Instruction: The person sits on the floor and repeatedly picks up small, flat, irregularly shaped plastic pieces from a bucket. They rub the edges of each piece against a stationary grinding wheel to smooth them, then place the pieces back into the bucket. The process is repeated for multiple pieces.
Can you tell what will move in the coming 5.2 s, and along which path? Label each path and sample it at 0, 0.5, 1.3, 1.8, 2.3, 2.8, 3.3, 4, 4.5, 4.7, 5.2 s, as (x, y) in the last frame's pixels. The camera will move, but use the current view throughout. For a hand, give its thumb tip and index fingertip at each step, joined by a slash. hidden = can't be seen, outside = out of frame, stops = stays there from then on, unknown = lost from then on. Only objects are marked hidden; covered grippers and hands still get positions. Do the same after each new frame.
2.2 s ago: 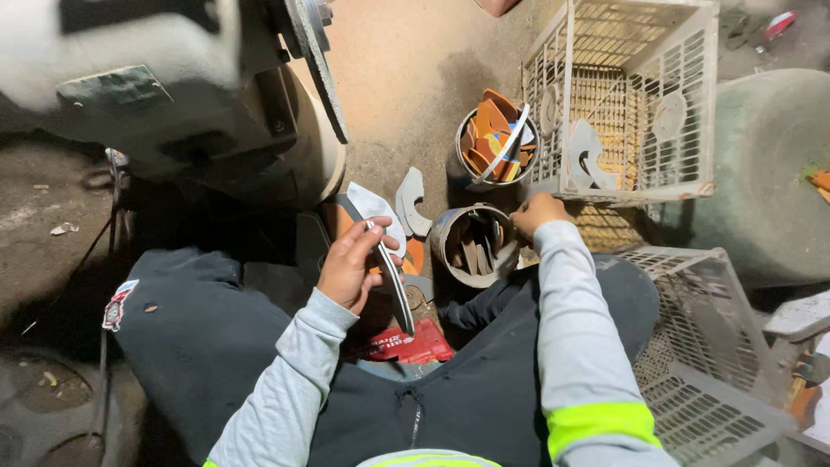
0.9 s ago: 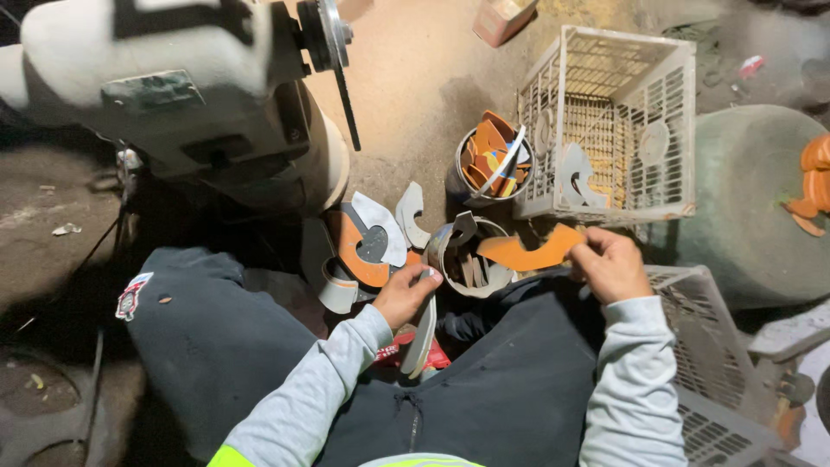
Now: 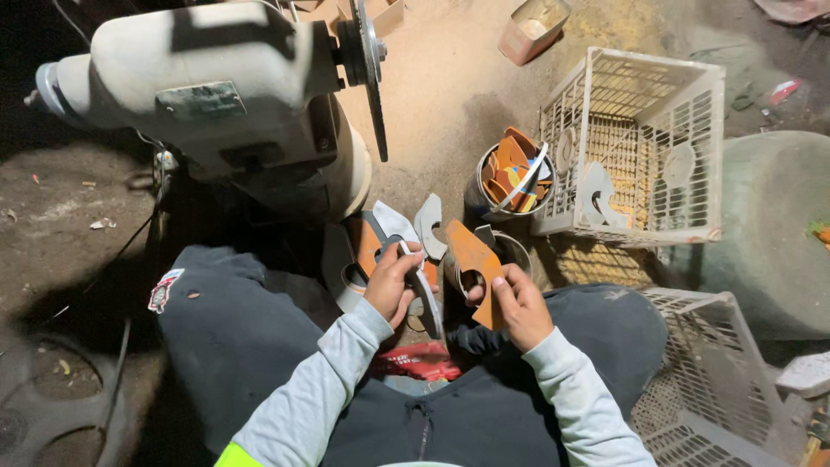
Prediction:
pair of grey curved plastic pieces: (427, 296) (437, 290) (429, 291) (413, 290) (414, 229) (387, 258) (332, 293) (329, 284) (338, 283) (346, 270) (378, 236)
orange curved plastic piece: (480, 263) (454, 273) (439, 277) (423, 288) (411, 233) hidden hidden hidden hidden hidden hidden
pale grey curved plastic piece: (397, 223) (397, 223) (397, 223) (397, 223) (397, 223) (397, 223) (410, 227) (384, 233) (374, 240) (375, 231) hidden
left hand: (415, 255)/(417, 254) (416, 249)/(425, 247) (413, 250)/(416, 245) (412, 249)/(422, 243) (333, 224)/(316, 203) (378, 224)/(387, 233) (326, 213)/(336, 216) (334, 211)/(346, 215) (341, 208)/(352, 216) (350, 208)/(361, 219) (334, 206)/(327, 196)
right hand: (494, 277)/(482, 280) (472, 294)/(461, 287) (450, 301)/(437, 270) (426, 338)/(430, 306) (418, 274)/(433, 247) (395, 307)/(408, 285) (420, 237)/(435, 224) (390, 261)/(395, 243) (389, 258)/(393, 247) (371, 316)/(382, 289) (397, 284)/(402, 262)

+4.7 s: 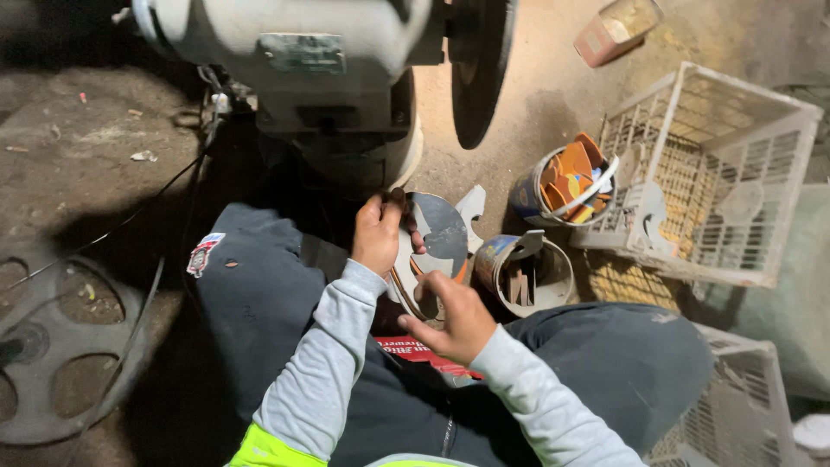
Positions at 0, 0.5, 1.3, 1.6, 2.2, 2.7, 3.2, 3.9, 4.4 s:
pair of grey curved plastic pieces: (405, 266) (429, 231) (435, 224) stops
pair of grey curved plastic pieces: (469, 213) (469, 213) (469, 213) (466, 204) (460, 215) (501, 179) (477, 281) (473, 277) (465, 269)
left hand: (399, 196)/(408, 209) (382, 191)/(376, 178) (405, 203)/(400, 195) (412, 222)/(407, 217) (426, 221)/(420, 222) (436, 234)/(433, 233) (462, 244)/(463, 229) (469, 244)/(469, 229) (461, 237)/(462, 220)
right hand: (409, 313)/(424, 287) (429, 279)/(439, 259) (470, 207)/(480, 204) (456, 218)/(471, 212) (451, 239)/(467, 224) (482, 201)/(497, 191) (475, 328)/(475, 297) (527, 250)/(531, 235) (537, 220)/(543, 208)

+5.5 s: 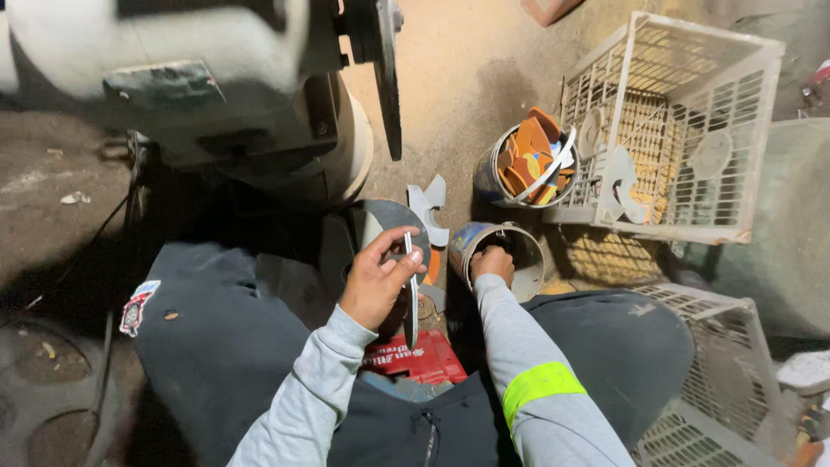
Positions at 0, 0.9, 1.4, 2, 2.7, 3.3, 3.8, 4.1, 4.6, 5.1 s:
pair of grey curved plastic pieces: (412, 291) (423, 409) (444, 440) (425, 325) (423, 328) (400, 325) (401, 325) (404, 322) (399, 315) (395, 307)
orange curved plastic piece: hidden (514, 264) (506, 267) (484, 264) (454, 268) (416, 289) (416, 287) (417, 286) (413, 280) (413, 268)
left hand: (420, 258)/(419, 234) (455, 320)/(472, 298) (451, 322)/(484, 304) (419, 256)/(419, 249) (410, 251)/(422, 243) (396, 246)/(408, 222) (394, 244)/(407, 226) (399, 245)/(408, 223) (397, 243)/(402, 221) (415, 255)/(419, 219)
right hand: (477, 255)/(484, 252) (556, 252)/(554, 253) (509, 278)/(484, 253) (501, 271)/(492, 275) (464, 284)/(466, 273) (418, 338)/(425, 305) (423, 345)/(426, 302) (425, 353)/(427, 301) (425, 346)/(425, 299) (428, 327)/(439, 298)

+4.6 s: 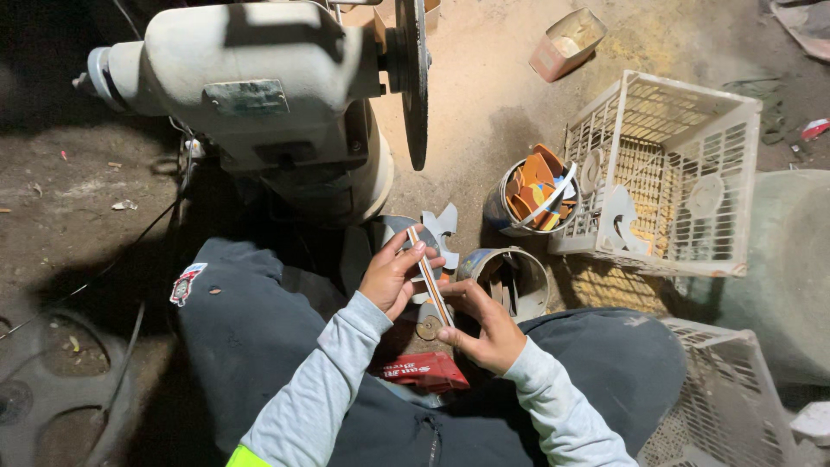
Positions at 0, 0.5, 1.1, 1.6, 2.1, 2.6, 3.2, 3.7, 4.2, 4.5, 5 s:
pair of grey curved plastic pieces: (428, 278) (437, 267) (401, 252) (397, 256) (399, 246) stops
left hand: (420, 245)/(423, 230) (436, 254)/(439, 226) (370, 223)/(361, 207) (375, 229)/(368, 211) (407, 248)/(415, 235) (439, 255)/(443, 244) (460, 276)/(455, 275) (476, 299)/(477, 287) (476, 297)/(473, 286) (471, 297)/(470, 286) (447, 263)/(444, 262)
right hand: (440, 334)/(442, 293) (443, 320)/(453, 295) (417, 283)/(413, 272) (405, 297)/(408, 275) (541, 229)/(551, 234) (539, 252)/(546, 252) (529, 266)/(535, 259) (527, 260)/(538, 260) (510, 284)/(518, 280) (496, 284)/(500, 284) (486, 287)/(499, 280)

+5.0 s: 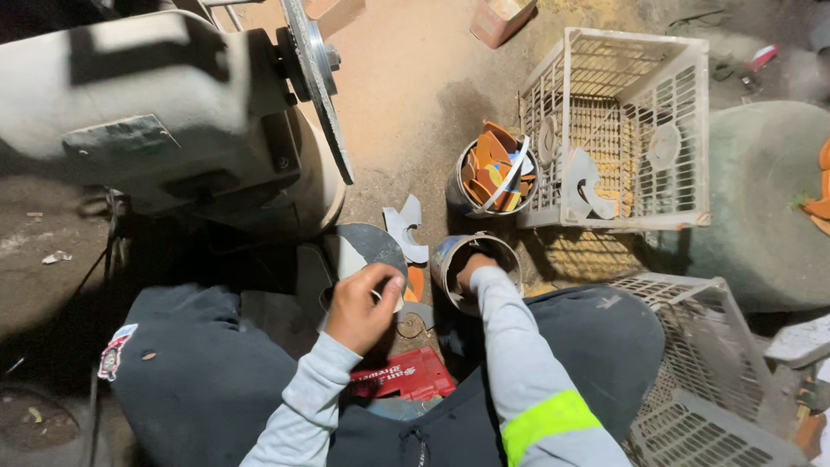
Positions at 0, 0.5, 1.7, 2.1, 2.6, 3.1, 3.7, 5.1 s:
grey curved plastic piece: (402, 236) (400, 227) (428, 207) (429, 223) (459, 266) (434, 268) (386, 283) (402, 316)
grey curved plastic piece: (411, 210) (411, 210) (423, 207) (408, 223) (418, 291) (381, 273) (381, 287) (397, 317)
left hand: (398, 280)/(395, 277) (372, 269)/(373, 270) (381, 281)/(379, 275) (380, 263)/(373, 244) (376, 266)/(387, 267) (377, 252)/(400, 246) (372, 257)/(376, 235) (402, 280)/(412, 264)
right hand: (459, 280)/(471, 270) (410, 239)/(412, 232) (422, 225)/(435, 222) (443, 252)/(438, 247) (475, 276)/(476, 288) (445, 290)/(438, 265) (410, 303)/(403, 266) (520, 249)/(528, 252)

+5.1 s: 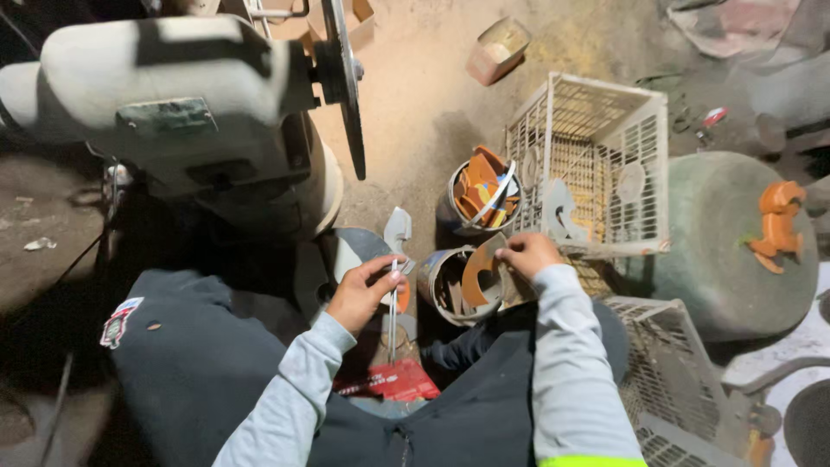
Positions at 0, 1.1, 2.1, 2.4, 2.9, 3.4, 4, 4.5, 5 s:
grey curved plastic piece: (396, 309) (440, 337) (404, 301) (395, 291) (389, 286) (385, 286) (374, 276) (353, 263) (349, 265)
grey curved plastic piece: (392, 309) (436, 340) (402, 304) (393, 292) (386, 288) (381, 287) (370, 278) hidden hidden
orange curved plastic piece: (477, 266) (447, 261) (431, 272) (399, 274) (392, 283) (384, 285) (369, 277) hidden hidden
left hand: (397, 276)/(404, 262) (455, 327)/(448, 306) (385, 259)/(391, 255) (374, 259)/(379, 248) (362, 250)/(372, 245) (356, 247)/(372, 239) (349, 239)/(366, 233) (292, 228)/(287, 217) (310, 234)/(309, 224)
right hand: (500, 256)/(507, 260) (444, 272)/(455, 268) (440, 277)/(432, 269) (411, 295)/(409, 271) (406, 316)/(403, 287) (403, 342)/(410, 314) (392, 329)/(407, 314) (383, 305)/(371, 292) (375, 304)/(367, 293)

